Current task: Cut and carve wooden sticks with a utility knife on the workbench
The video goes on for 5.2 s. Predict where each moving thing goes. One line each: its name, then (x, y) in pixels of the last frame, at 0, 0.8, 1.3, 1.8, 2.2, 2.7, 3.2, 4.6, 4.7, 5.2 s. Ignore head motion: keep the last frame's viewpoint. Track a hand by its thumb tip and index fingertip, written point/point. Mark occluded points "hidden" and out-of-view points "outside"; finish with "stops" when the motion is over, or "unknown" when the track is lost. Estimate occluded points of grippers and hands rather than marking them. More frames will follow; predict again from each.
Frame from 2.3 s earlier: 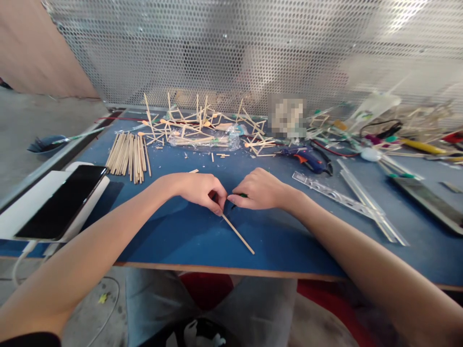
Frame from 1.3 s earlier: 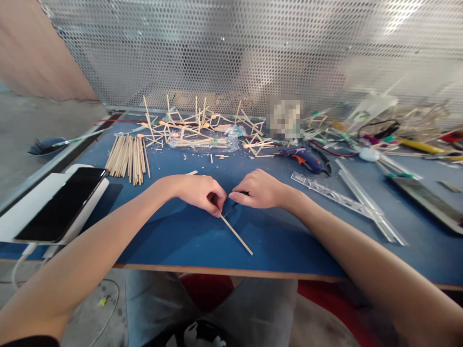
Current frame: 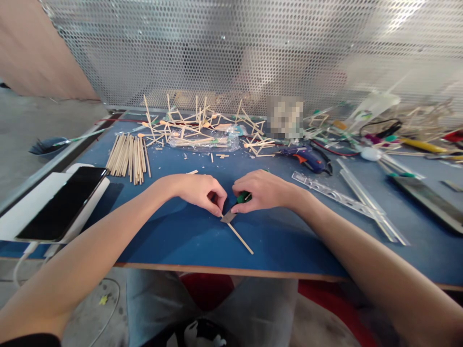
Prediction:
right hand: (232, 211)/(243, 200) (231, 209)/(243, 201) (230, 206)/(243, 201) (233, 192)/(245, 198) (238, 182)/(251, 188) (235, 182)/(244, 187) stops

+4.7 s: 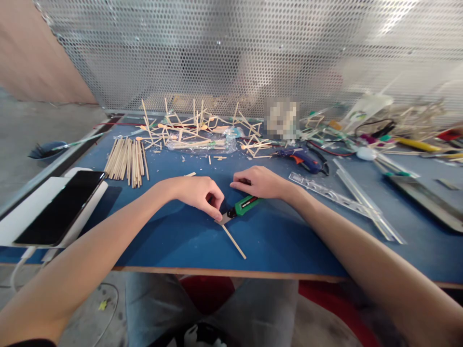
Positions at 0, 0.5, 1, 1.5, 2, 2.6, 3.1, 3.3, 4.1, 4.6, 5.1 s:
right hand: (232, 185)/(241, 189) (232, 185)/(241, 189) (232, 185)/(241, 188) (232, 185)/(241, 188) (232, 185)/(241, 188) (232, 185)/(240, 189) (232, 185)/(240, 189) (232, 185)/(240, 189) (232, 185)/(240, 189) (260, 213)/(252, 204) unknown

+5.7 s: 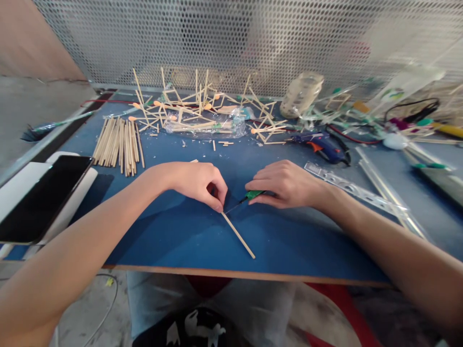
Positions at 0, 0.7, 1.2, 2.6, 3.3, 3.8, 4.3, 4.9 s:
green utility knife: (252, 196) (251, 196) (248, 200) (242, 203) stops
right hand: (251, 203)/(250, 193) (252, 203)/(250, 194) (249, 206)/(247, 197) (243, 211)/(245, 202) stops

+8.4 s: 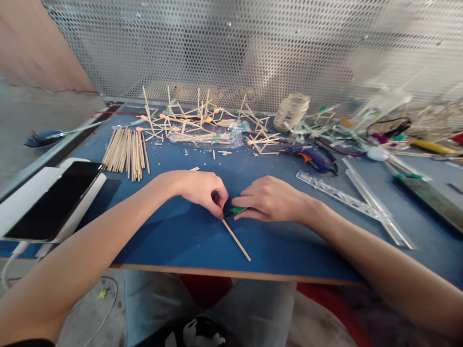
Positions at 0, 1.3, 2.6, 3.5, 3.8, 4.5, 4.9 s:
green utility knife: (238, 210) (243, 205) (245, 204) (248, 202) (249, 201) (244, 207) (245, 204)
right hand: (240, 215)/(241, 207) (239, 216)/(241, 207) (243, 212)/(244, 204) (249, 207)/(245, 203) (249, 207)/(246, 202) (246, 211)/(244, 206) (243, 213)/(242, 207)

